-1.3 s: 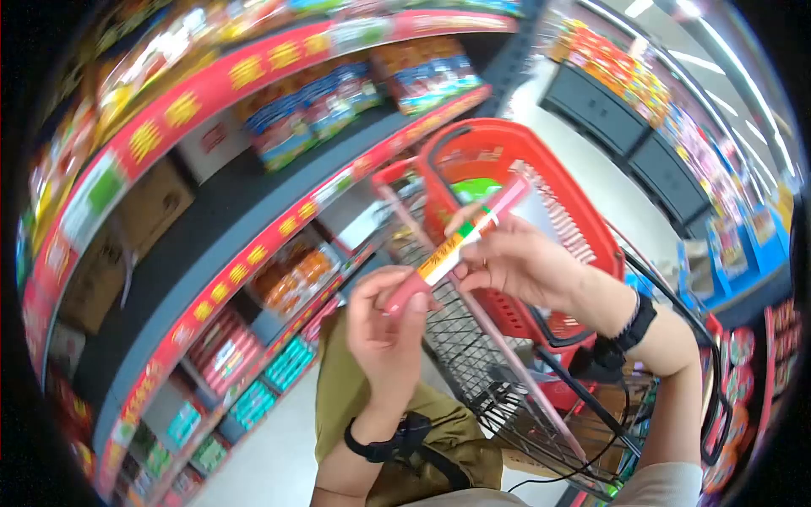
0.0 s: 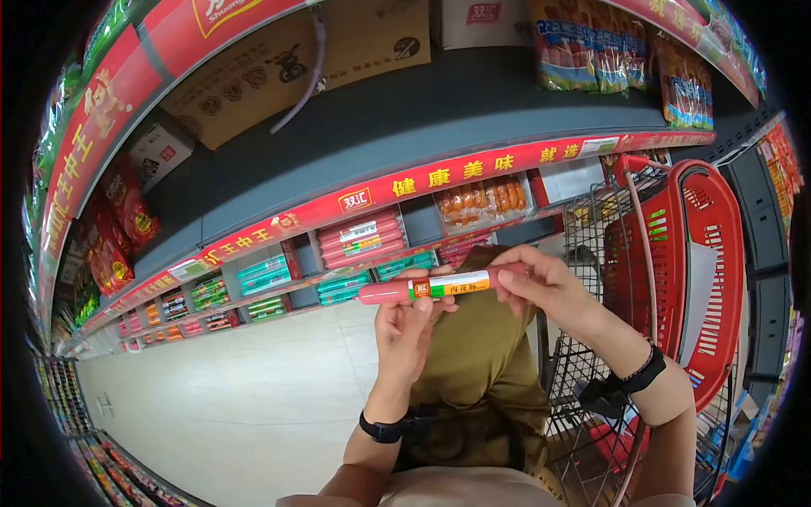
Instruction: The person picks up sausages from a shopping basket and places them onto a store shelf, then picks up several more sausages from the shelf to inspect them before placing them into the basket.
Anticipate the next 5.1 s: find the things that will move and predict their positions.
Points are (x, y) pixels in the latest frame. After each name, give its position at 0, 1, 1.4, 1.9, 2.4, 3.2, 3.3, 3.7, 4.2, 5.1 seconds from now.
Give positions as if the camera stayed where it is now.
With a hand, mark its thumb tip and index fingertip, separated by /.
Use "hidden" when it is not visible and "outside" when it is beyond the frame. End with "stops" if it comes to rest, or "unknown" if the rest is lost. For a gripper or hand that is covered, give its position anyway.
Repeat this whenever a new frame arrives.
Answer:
pink sausage stick with yellow-green label: (441, 286) (427, 298) (356, 257) hidden hidden hidden hidden hidden hidden hidden
pink sausage stick with yellow-green label: hidden hidden hidden hidden (681, 329) (728, 296) (728, 298) (446, 316) (456, 295) (461, 304)
left hand: (423, 297)/(424, 270) (400, 297)/(406, 293) (347, 268)/(361, 263) (419, 260)/(408, 233) (695, 399)/(705, 383) (687, 405)/(693, 387) (695, 384)/(703, 353) (403, 318)/(414, 283) (434, 298)/(427, 274) (432, 308)/(434, 290)
right hand: (505, 276)/(493, 274) (475, 294)/(471, 300) (410, 288)/(411, 289) (585, 285)/(554, 278) (688, 326)/(687, 328) (722, 313)/(713, 317) (725, 325)/(714, 325) (520, 335)/(506, 340) (515, 300)/(499, 281) (506, 312)/(504, 285)

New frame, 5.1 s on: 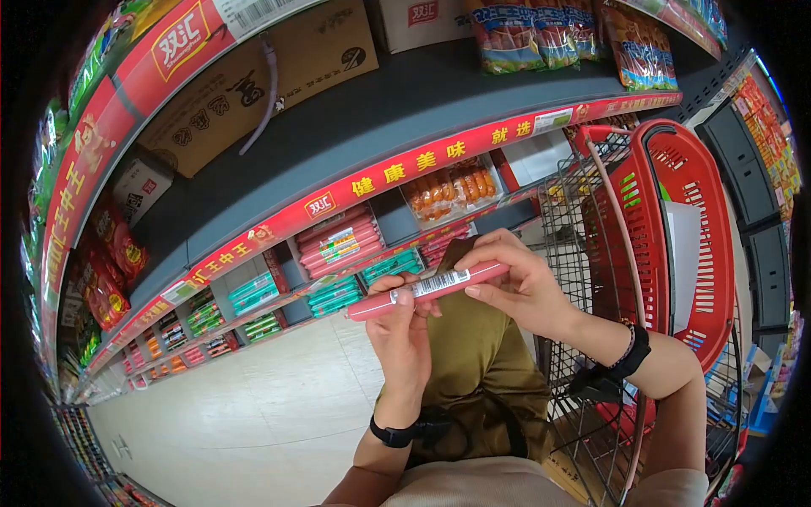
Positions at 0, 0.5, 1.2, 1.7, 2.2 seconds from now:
pink sausage stick with yellow-green label: (427, 289) (436, 291) (447, 265) (451, 268) (434, 253)
left hand: (398, 295)/(399, 278) (431, 303)/(408, 279) (438, 263)/(429, 256) (440, 267)/(433, 257) (390, 249)/(413, 245)
right hand: (473, 291)/(465, 264) (473, 286)/(478, 263) (482, 265)/(489, 248) (481, 270)/(500, 251) (491, 253)/(496, 225)

